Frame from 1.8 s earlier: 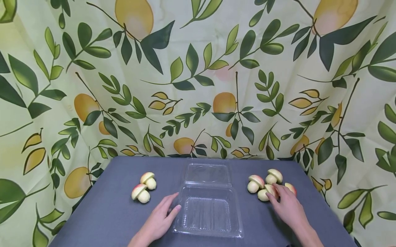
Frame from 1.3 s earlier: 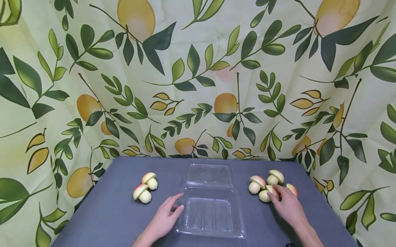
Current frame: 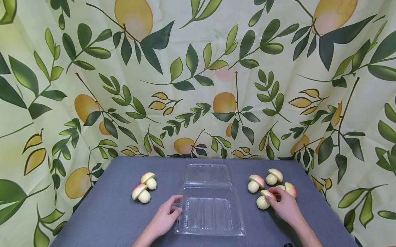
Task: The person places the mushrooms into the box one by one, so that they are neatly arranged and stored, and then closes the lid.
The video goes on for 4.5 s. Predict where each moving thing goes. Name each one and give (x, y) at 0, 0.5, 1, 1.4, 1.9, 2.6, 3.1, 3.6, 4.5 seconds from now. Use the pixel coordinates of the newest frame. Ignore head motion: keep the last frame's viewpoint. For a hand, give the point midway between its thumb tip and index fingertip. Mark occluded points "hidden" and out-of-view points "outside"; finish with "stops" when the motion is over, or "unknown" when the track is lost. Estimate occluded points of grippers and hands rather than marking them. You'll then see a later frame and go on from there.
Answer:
red-capped toy mushroom: (265, 200) (260, 200) (253, 198) (245, 194) (231, 193) (215, 194) (205, 197) (198, 199) (192, 200)
right hand: (270, 196) (263, 196) (256, 193) (248, 190) (234, 188) (218, 190) (206, 192) (199, 195) (194, 197)

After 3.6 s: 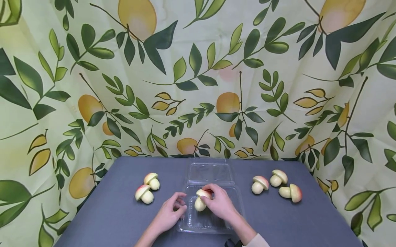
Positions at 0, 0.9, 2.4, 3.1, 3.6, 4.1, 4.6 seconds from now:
right hand: (203, 196) (197, 198) (234, 188) (258, 178) (264, 177) (264, 178) (264, 181)

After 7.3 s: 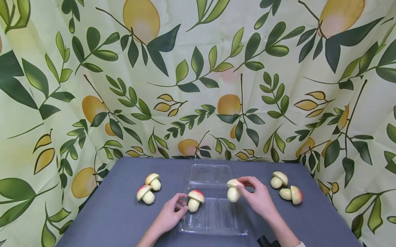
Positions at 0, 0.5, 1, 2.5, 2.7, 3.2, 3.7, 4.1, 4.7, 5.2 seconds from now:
red-capped toy mushroom: (235, 191) (222, 193) (215, 196) (210, 201) stops
right hand: (239, 185) (226, 188) (219, 191) (215, 196) (216, 196) (227, 192) (240, 190) (250, 187) (265, 186) (278, 186)

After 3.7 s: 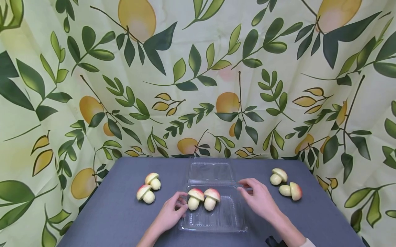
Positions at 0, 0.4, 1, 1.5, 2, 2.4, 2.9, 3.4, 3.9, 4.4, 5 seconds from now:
yellow and red toy mushroom: (291, 191) (291, 191) (291, 191) (291, 191) (291, 191) (291, 191) (290, 191) (289, 191) (286, 194) (276, 196) (262, 194)
right hand: (240, 187) (249, 185) (265, 183) (278, 183) (291, 183) (298, 184) (301, 188) (298, 188) (294, 191) (283, 192) (267, 190)

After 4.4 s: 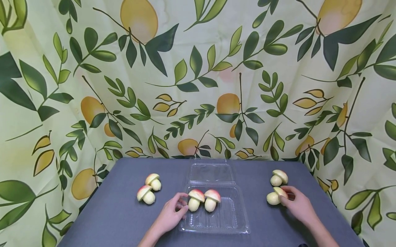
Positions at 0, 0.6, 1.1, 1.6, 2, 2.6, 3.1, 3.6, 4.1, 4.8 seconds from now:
yellow and red toy mushroom: (277, 197) (263, 195) (253, 193) (243, 194) (236, 193) (227, 198) stops
right hand: (283, 194) (268, 191) (258, 189) (247, 189) (238, 189) (230, 195) (228, 196) (227, 197) (228, 196) (238, 187)

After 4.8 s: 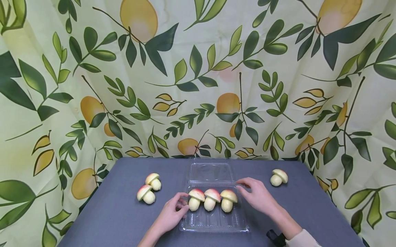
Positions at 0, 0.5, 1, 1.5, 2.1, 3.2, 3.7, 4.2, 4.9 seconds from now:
pale-capped toy mushroom: (278, 178) (278, 178) (278, 178) (278, 178) (277, 178) (271, 177) (263, 180) (255, 187) (241, 199)
right hand: (238, 187) (255, 179) (270, 170) (277, 167) (284, 172) (276, 171) (267, 174) (259, 180) (243, 194)

